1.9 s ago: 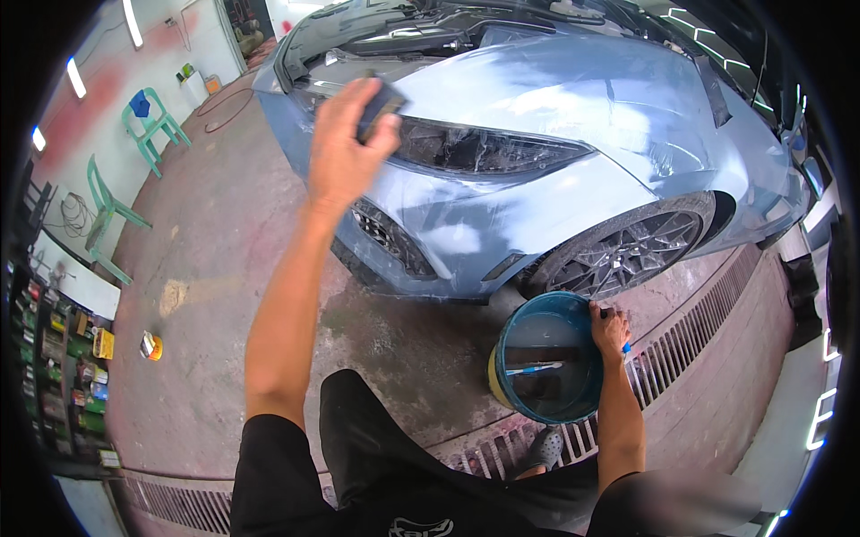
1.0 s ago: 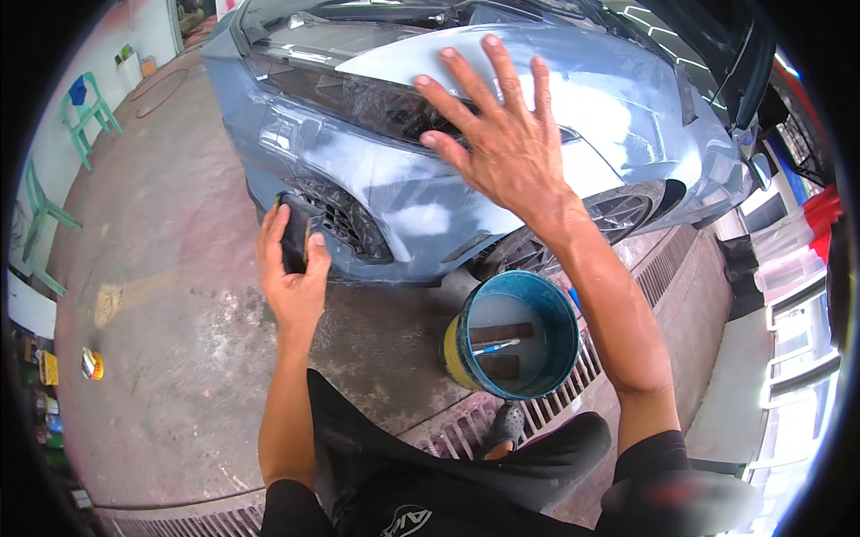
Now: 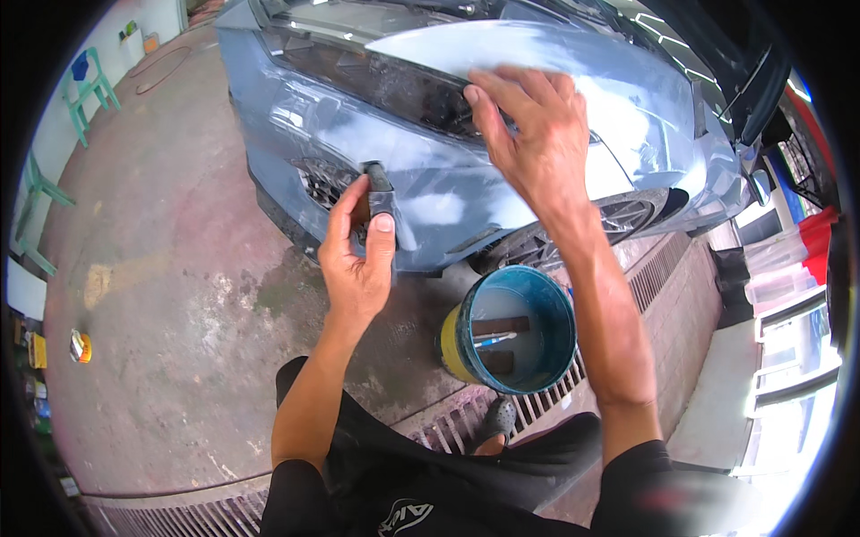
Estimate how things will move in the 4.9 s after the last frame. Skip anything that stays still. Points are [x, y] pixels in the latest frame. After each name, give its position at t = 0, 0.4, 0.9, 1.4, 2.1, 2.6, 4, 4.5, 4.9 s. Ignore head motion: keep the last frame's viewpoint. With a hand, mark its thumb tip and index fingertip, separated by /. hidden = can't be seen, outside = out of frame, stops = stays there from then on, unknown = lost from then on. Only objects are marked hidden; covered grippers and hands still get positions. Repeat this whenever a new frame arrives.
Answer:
dark sanding block wrapped in sandpaper: [378, 204] [503, 312] [510, 295] [329, 99] [336, 40] [375, 43] [516, 75] [347, 31] [334, 31]
left hand: [382, 214]/[371, 184] [494, 288]/[492, 290] [513, 288]/[494, 280] [337, 110]/[338, 92] [351, 63]/[349, 34] [389, 71]/[378, 37] [527, 110]/[506, 69] [360, 61]/[347, 28] [350, 55]/[336, 29]
right hand: [470, 111]/[473, 81] [501, 303]/[515, 286] [505, 307]/[510, 293] [452, 302]/[467, 285] [453, 305]/[460, 290] [450, 306]/[458, 290] [441, 307]/[452, 287] [446, 308]/[457, 288] [450, 307]/[459, 288]

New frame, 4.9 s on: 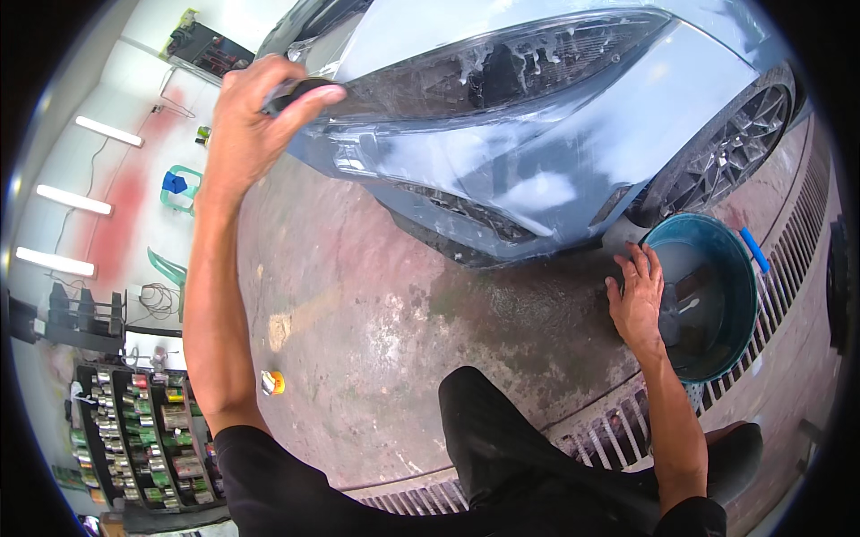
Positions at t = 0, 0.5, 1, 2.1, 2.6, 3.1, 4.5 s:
dark sanding block wrapped in sandpaper: [298, 93] [323, 90] [360, 84] outside [319, 73] hidden [359, 82]
left hand: [331, 98]/[300, 88] [350, 89]/[315, 75] [390, 67]/[347, 55] [564, 27]/outside [360, 90]/[311, 71] [312, 133]/[299, 72] [363, 95]/[340, 53]

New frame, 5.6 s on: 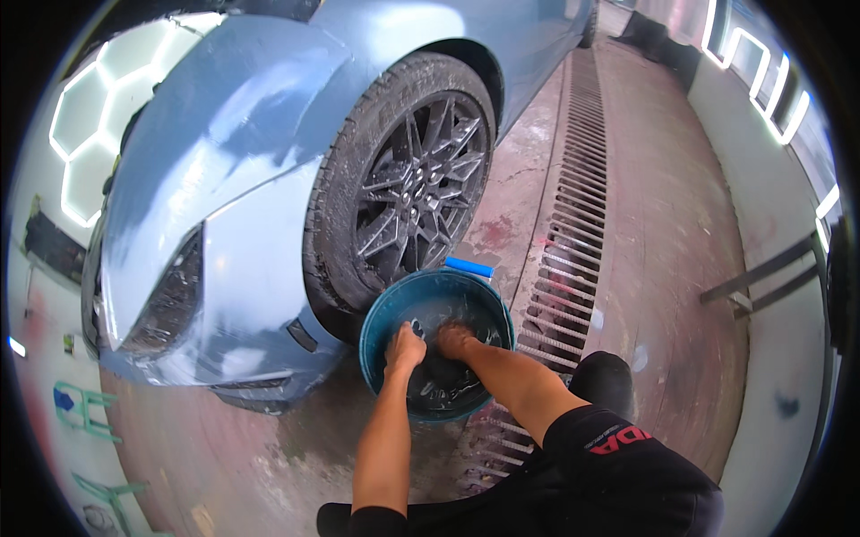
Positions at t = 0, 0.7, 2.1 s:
dark sanding block wrapped in sandpaper: [415, 330] [388, 340] [388, 248]
left hand: [418, 335]/[410, 328] [409, 357]/[385, 368] [401, 267]/[384, 264]
right hand: [441, 343]/[444, 335] [396, 343]/[395, 336] [390, 249]/[392, 232]

